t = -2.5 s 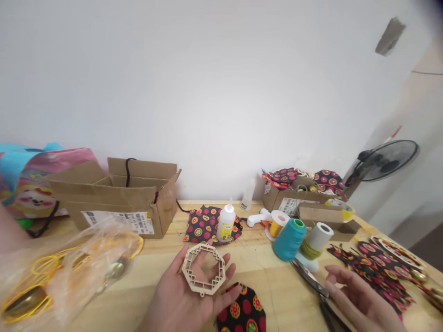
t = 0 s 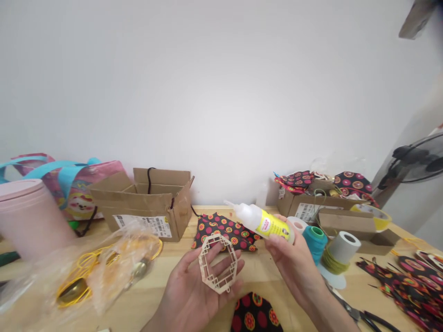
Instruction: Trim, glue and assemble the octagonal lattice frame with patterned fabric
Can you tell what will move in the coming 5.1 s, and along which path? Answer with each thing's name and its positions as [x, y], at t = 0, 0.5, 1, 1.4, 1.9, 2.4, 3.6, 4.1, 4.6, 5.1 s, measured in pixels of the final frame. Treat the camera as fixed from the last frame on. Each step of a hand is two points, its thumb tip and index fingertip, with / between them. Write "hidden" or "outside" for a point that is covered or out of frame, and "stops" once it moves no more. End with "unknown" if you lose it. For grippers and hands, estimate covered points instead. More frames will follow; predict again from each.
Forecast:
octagonal wooden lattice frame: [218, 263] [218, 261] [220, 266] [230, 277] [231, 277] [235, 285] [238, 290] stops
white glue bottle with yellow label: [267, 224] [263, 224] [273, 222] [277, 230] [280, 227] [273, 229] [279, 239] stops
left hand: [207, 250]/[222, 244] [208, 250]/[222, 241] [213, 257]/[224, 247] [219, 264]/[235, 255] [218, 253]/[236, 253] [224, 259]/[243, 259] [224, 258]/[250, 263] stops
right hand: [267, 235]/[271, 220] [263, 228]/[267, 228] [274, 229]/[283, 214] [299, 219]/[280, 220] [286, 228]/[277, 216] [264, 236]/[260, 232] [253, 249]/[264, 237] [253, 252]/[262, 238] [251, 253]/[258, 234] [252, 253]/[260, 243]

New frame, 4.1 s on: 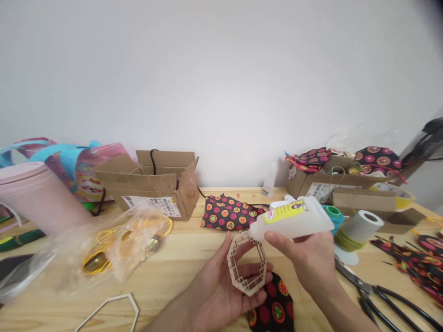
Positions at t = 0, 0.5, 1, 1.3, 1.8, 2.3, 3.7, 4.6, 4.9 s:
white glue bottle with yellow label: [292, 219] [290, 219] [290, 220] [289, 219] [289, 221] [289, 226] [293, 224] [295, 233] [292, 236]
right hand: [264, 230]/[272, 217] [262, 231]/[268, 213] [262, 231]/[270, 221] [261, 230]/[270, 220] [261, 233]/[270, 222] [260, 236]/[273, 225] [265, 231]/[277, 214] [261, 241]/[272, 215] [259, 241]/[269, 218]

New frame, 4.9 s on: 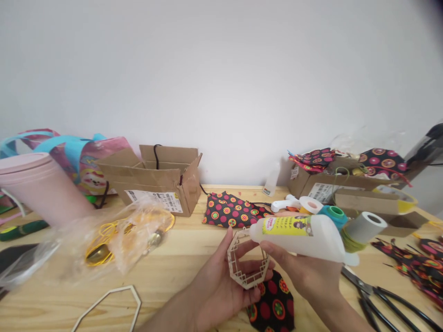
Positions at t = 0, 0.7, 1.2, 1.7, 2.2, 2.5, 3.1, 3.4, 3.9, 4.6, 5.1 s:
white glue bottle with yellow label: [296, 234] [296, 241] [296, 241] [301, 234] [299, 234] [302, 225] [301, 224] [300, 224] [318, 229] [302, 231] [299, 230]
left hand: [236, 232]/[259, 243] [235, 231]/[260, 240] [235, 231]/[260, 239] [234, 230]/[256, 238] [237, 232]/[260, 238] [236, 229]/[260, 234] [237, 229]/[260, 233] [238, 230]/[261, 234] [234, 227]/[262, 236] [235, 229]/[260, 237] [236, 230]/[258, 235]
right hand: [262, 238]/[273, 215] [262, 244]/[270, 224] [262, 244]/[267, 228] [266, 236]/[271, 223] [266, 235]/[275, 223] [271, 225]/[283, 209] [268, 230]/[283, 217] [268, 230]/[281, 212] [278, 228]/[299, 218] [267, 234]/[276, 226] [266, 232]/[279, 214]

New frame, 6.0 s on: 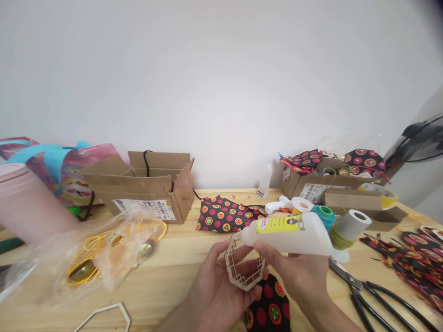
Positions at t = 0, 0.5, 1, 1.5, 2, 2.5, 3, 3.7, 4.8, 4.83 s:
octagonal wooden lattice frame: [245, 261] [245, 259] [245, 260] [246, 261] [245, 261] [245, 261] [243, 259] [239, 259] [237, 256] [237, 254]
white glue bottle with yellow label: [287, 232] [290, 230] [288, 230] [289, 232] [294, 232] [293, 235] [303, 235] [285, 245] [308, 220] [308, 217]
left hand: [234, 240]/[257, 243] [236, 239]/[256, 242] [236, 239]/[256, 243] [236, 240]/[257, 244] [234, 239]/[261, 241] [236, 239]/[260, 239] [230, 236]/[257, 236] [229, 236]/[250, 235] [228, 231]/[253, 237] [226, 230]/[252, 237]
right hand: [257, 235]/[268, 224] [257, 237]/[269, 228] [258, 236]/[272, 226] [257, 238]/[271, 214] [261, 236]/[274, 219] [258, 239]/[271, 225] [267, 232]/[279, 221] [255, 238]/[268, 221] [274, 222]/[286, 210] [276, 220]/[287, 208]

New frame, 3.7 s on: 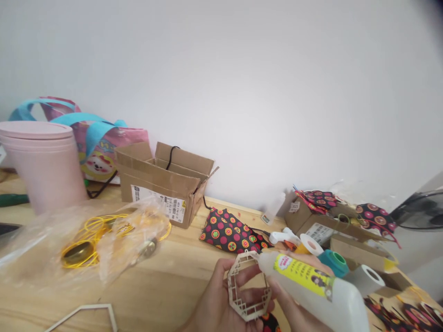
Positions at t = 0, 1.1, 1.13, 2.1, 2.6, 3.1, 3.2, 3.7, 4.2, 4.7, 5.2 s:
octagonal wooden lattice frame: [249, 286] [246, 282] [246, 280] [243, 284] [242, 277] [243, 282] [244, 284] [245, 285] [242, 281] [240, 281] [238, 278]
white glue bottle with yellow label: [311, 286] [333, 264] [334, 261] [319, 265] [330, 267] [320, 264] [318, 263] [322, 265] [321, 267] stops
left hand: [241, 257]/[264, 262] [241, 251]/[263, 265] [240, 249]/[262, 265] [240, 248]/[266, 283] [238, 245]/[262, 271] [239, 249]/[262, 278] [241, 251]/[264, 281] [241, 249]/[266, 285] [239, 245]/[265, 282] [240, 246]/[264, 281] [239, 246]/[261, 278]
right hand: [278, 268]/[290, 253] [296, 256]/[306, 246] [299, 255]/[308, 244] [294, 263]/[299, 244] [306, 264]/[311, 251] [293, 266]/[299, 256] [290, 266]/[298, 256] [293, 269]/[300, 259] [291, 273]/[301, 258] [291, 274]/[303, 248] [290, 277]/[303, 233]

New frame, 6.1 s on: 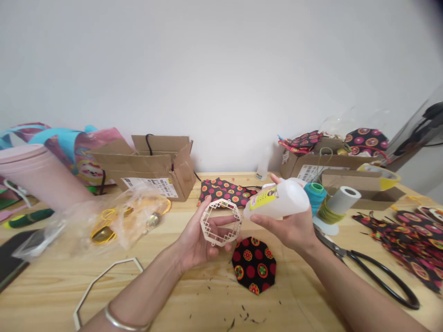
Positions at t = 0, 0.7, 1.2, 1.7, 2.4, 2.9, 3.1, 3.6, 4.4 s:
octagonal wooden lattice frame: [221, 222] [223, 222] [239, 234] [240, 231] stops
white glue bottle with yellow label: [278, 200] [289, 192] [284, 200] [293, 197] [288, 195] [283, 197] [280, 204] [284, 200] [284, 201]
left hand: [216, 200]/[242, 219] [216, 199]/[246, 216] [224, 208]/[260, 226] [224, 208]/[259, 220] [224, 207]/[259, 219] [225, 208]/[260, 219] [224, 207]/[259, 219] [223, 206]/[258, 216] [227, 207]/[262, 220]
right hand: [251, 214]/[264, 182] [261, 201]/[273, 186] [254, 206]/[281, 173] [259, 202]/[283, 175] [257, 200]/[280, 175] [253, 203]/[277, 176] [253, 203]/[275, 177] [258, 200]/[280, 174] [252, 208]/[281, 175]

